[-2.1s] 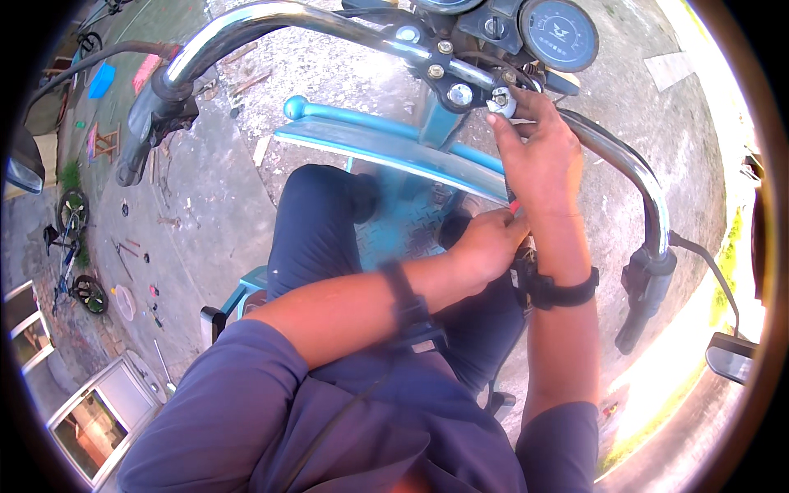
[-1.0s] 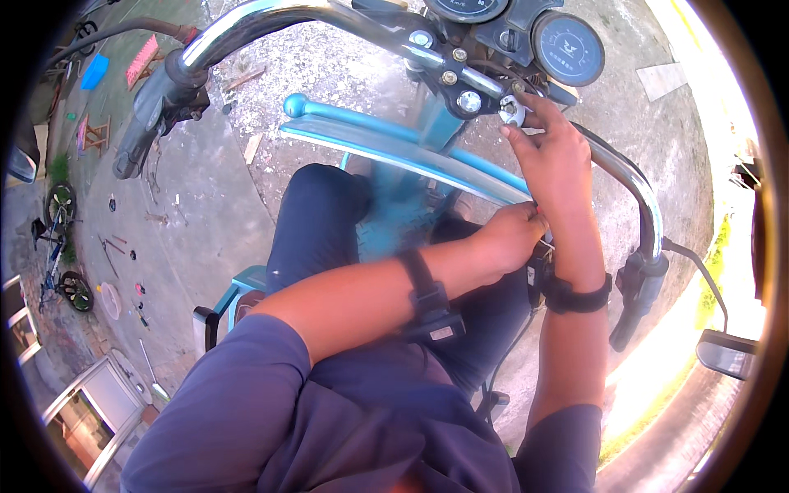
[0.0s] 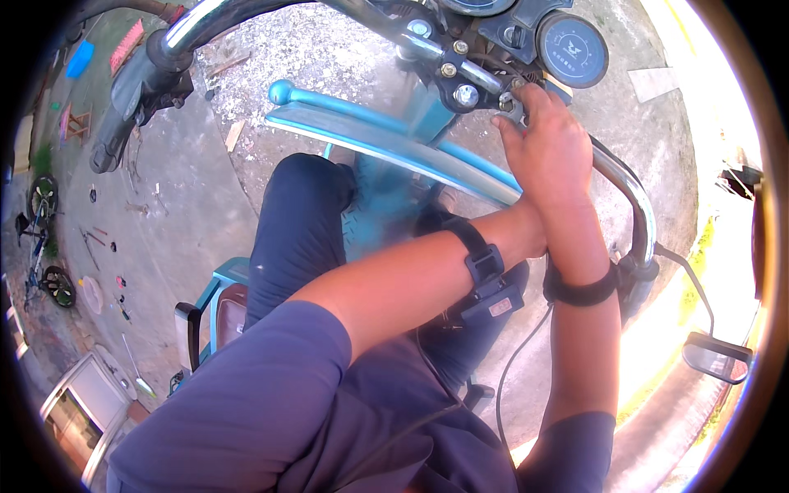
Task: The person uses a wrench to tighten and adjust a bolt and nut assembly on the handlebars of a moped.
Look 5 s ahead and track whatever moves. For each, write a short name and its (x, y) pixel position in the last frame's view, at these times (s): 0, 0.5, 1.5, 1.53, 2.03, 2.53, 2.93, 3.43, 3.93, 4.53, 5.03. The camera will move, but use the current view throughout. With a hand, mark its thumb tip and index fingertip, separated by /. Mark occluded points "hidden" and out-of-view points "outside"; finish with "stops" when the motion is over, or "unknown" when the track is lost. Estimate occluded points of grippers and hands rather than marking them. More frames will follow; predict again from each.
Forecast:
red and black handled wrench: (518, 115) (517, 114) (507, 185) (505, 186) (502, 187) (502, 187) (505, 188) (500, 184) (480, 167) (515, 166) (536, 151)
left hand: (575, 173)/(584, 189) (577, 212)/(574, 211) (518, 213)/(516, 234) (516, 212)/(512, 236) (508, 212)/(516, 233) (508, 209)/(514, 235) (511, 213)/(518, 231) (507, 205)/(507, 239) (466, 196)/(453, 231) (524, 209)/(526, 241) (486, 111)/(464, 107)
right hand: (503, 120)/(521, 95) (503, 119)/(524, 101) (500, 115)/(526, 107) (500, 114)/(526, 107) (499, 113)/(527, 105) (499, 114)/(526, 104) (499, 115)/(528, 107) (498, 113)/(527, 106) (499, 111)/(526, 106) (497, 162)/(518, 135) (527, 158)/(534, 136)

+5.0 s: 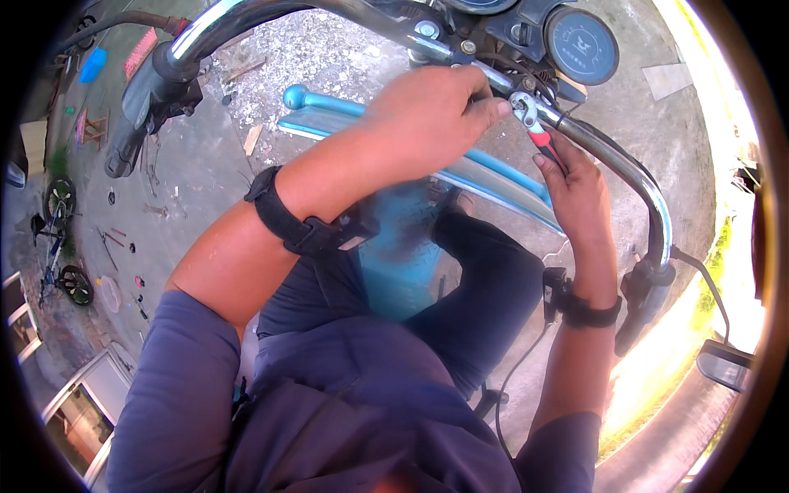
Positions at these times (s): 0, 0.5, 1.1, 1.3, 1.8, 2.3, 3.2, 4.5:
red and black handled wrench: (550, 152) (552, 150) (555, 148) (549, 152) (551, 158) (557, 147) (536, 165) (393, 176)
chrome moped handlebar with gauges: (486, 74) (475, 68) (471, 68) (471, 68) (471, 68) (470, 67) (472, 69) (483, 75)
left hand: (496, 111)/(474, 108) (507, 102)/(515, 88) (506, 103)/(510, 90) (504, 103)/(509, 88) (502, 95)/(505, 85) (506, 95)/(511, 85) (508, 93)/(513, 85) (403, 165)/(410, 183)
right hand: (541, 159)/(547, 136) (550, 174)/(566, 157) (574, 172)/(581, 154) (567, 180)/(566, 169) (566, 190)/(566, 178) (575, 171)/(581, 154) (548, 187)/(544, 195) (626, 291)/(663, 279)

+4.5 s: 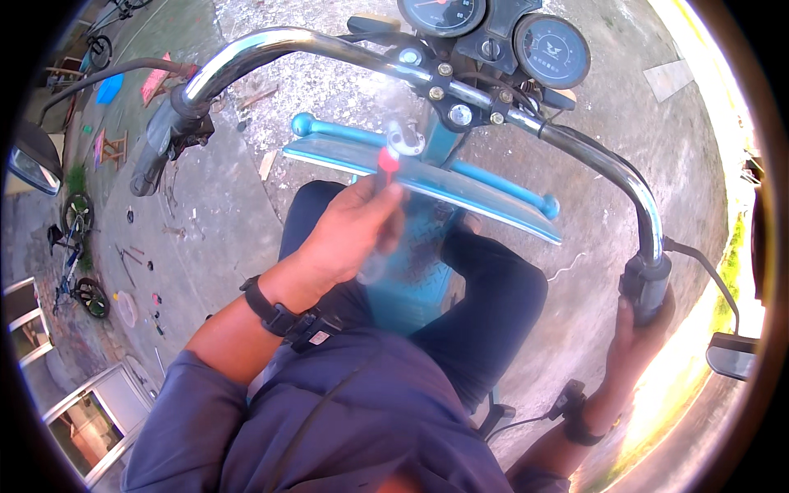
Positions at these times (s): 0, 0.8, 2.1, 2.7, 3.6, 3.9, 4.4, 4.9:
red and black handled wrench: (386, 195) (466, 193) (497, 145) (369, 213) (370, 221) (373, 224) (391, 217) (483, 179)
left hand: (394, 184)/(403, 201) (467, 167)/(487, 179) (444, 110)/(458, 117) (365, 164)/(386, 170) (371, 175)/(395, 179) (377, 180)/(401, 186) (390, 171)/(409, 180) (464, 128)/(475, 134)
right hand: (626, 296)/(666, 280) (493, 243)/(500, 221) (531, 168)/(527, 172) (449, 107)/(444, 86) (447, 104)/(451, 90) (451, 106)/(450, 90) (452, 106)/(458, 88) (494, 213)/(496, 202)

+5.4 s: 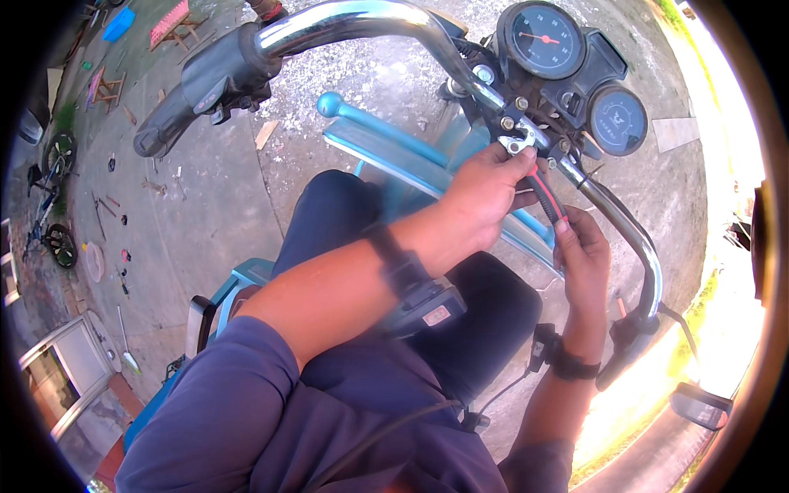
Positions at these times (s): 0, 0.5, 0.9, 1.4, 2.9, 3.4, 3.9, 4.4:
red and black handled wrench: (546, 197) (541, 195) (548, 183) (549, 182) (532, 192) (518, 188) (487, 189) (464, 173)
left hand: (530, 148)/(534, 159) (531, 137)/(535, 145) (532, 131)/(538, 143) (526, 136)/(531, 150) (530, 164)/(538, 178) (524, 167)/(528, 174) (504, 184)/(500, 198) (462, 175)/(461, 185)
right hand: (559, 221)/(555, 213) (550, 222)/(548, 212) (561, 207)/(559, 200) (563, 205)/(564, 202) (570, 238)/(571, 232) (525, 131)/(523, 113) stops

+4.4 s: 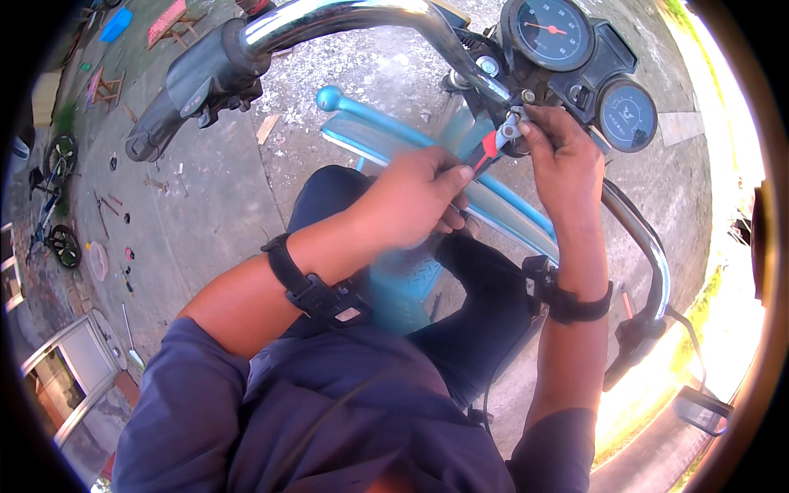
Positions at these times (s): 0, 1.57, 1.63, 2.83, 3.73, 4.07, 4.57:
red and black handled wrench: (469, 169) (477, 175) (476, 176) (487, 188) (525, 188) (535, 184) (540, 170)
left hand: (466, 171)/(465, 181) (480, 183)/(471, 213) (475, 181)/(465, 211) (474, 201)/(461, 214) (530, 211)/(532, 225) (544, 205)/(548, 218) (570, 188)/(572, 187)

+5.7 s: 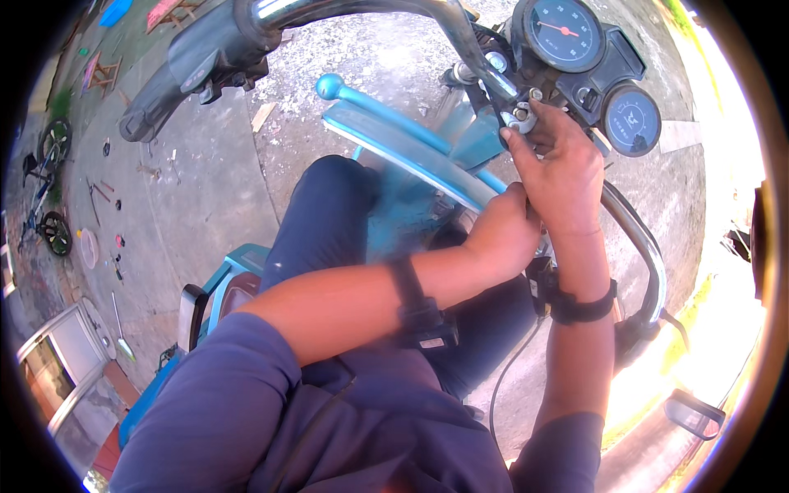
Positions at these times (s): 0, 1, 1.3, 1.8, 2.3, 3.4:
red and black handled wrench: (526, 185) (469, 170) (496, 183) (477, 171) (466, 158) (448, 88)
left hand: (542, 204)/(538, 205) (455, 202)/(446, 175) (486, 223)/(475, 215) (462, 214)/(461, 158) (448, 194)/(470, 141) (405, 87)/(447, 71)
right hand: (513, 135)/(534, 105) (502, 120)/(536, 120) (507, 127)/(536, 114) (507, 122)/(534, 113) (503, 118)/(533, 112) (503, 117)/(530, 125)

